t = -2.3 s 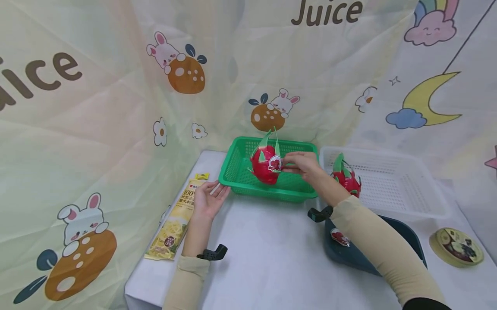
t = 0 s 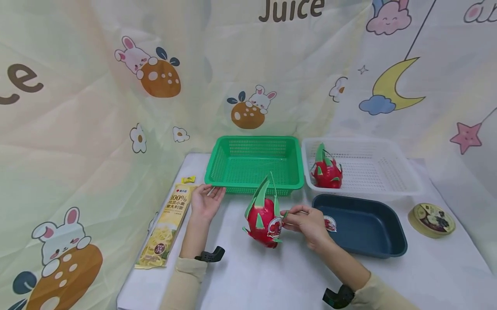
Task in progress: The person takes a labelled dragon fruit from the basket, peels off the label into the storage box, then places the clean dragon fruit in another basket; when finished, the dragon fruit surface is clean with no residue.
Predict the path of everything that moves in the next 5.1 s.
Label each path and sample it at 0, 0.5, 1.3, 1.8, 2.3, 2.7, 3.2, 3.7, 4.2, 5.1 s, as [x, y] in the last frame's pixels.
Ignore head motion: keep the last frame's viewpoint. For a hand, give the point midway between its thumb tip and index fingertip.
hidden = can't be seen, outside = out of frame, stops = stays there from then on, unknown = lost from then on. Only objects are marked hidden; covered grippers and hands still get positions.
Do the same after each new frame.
red dragon fruit: [264, 221] [263, 231] stops
round red and white fruit label: [275, 228] [274, 242] [273, 240] [268, 235] [267, 235] [267, 235] [267, 235] [267, 235] [266, 236] [263, 236]
left hand: [213, 183] [213, 184] [212, 185] [213, 186] [224, 190] [236, 193] [245, 196] [250, 200] stops
right hand: [288, 215] [286, 223] [286, 224] [283, 222] [285, 210] [281, 212] [276, 217] [275, 221] [275, 221] [272, 226]

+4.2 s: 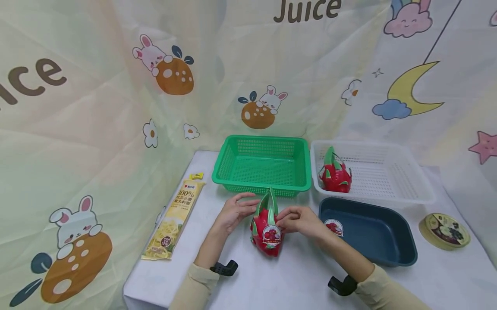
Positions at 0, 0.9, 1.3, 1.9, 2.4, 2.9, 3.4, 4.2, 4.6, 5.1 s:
round red and white fruit label: [271, 236] [268, 236] [268, 235] [267, 233] [268, 233] [268, 234] [269, 234] [282, 209] [293, 205] [311, 206]
right hand: [281, 222] [277, 227] [276, 227] [278, 226] [280, 225] [278, 226] [277, 226] [294, 201] [304, 196] [323, 194]

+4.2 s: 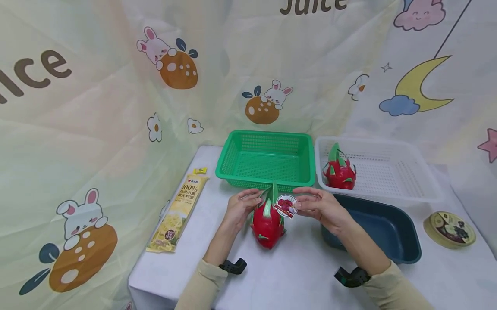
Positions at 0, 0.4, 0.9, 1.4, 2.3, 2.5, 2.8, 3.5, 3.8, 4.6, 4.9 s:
round red and white fruit label: [286, 206] [297, 202] [315, 203] [339, 209] [359, 224] [358, 228] stops
right hand: [298, 197] [308, 193] [327, 191] [351, 196] [365, 211] [365, 214] [362, 215] [365, 218] [364, 213] [310, 203] [289, 214]

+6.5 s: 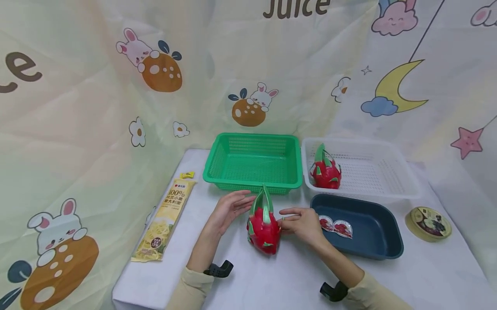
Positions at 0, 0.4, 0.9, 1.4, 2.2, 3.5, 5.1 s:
red dragon fruit: [264, 230] [267, 230] [273, 234] [291, 215] [332, 175] [367, 171] [356, 176]
left hand: [248, 194] [250, 194] [252, 195] [253, 192] [278, 194] [301, 188] unknown
right hand: [282, 218] [285, 218] [294, 219] [315, 202] [361, 166] [394, 164] unknown

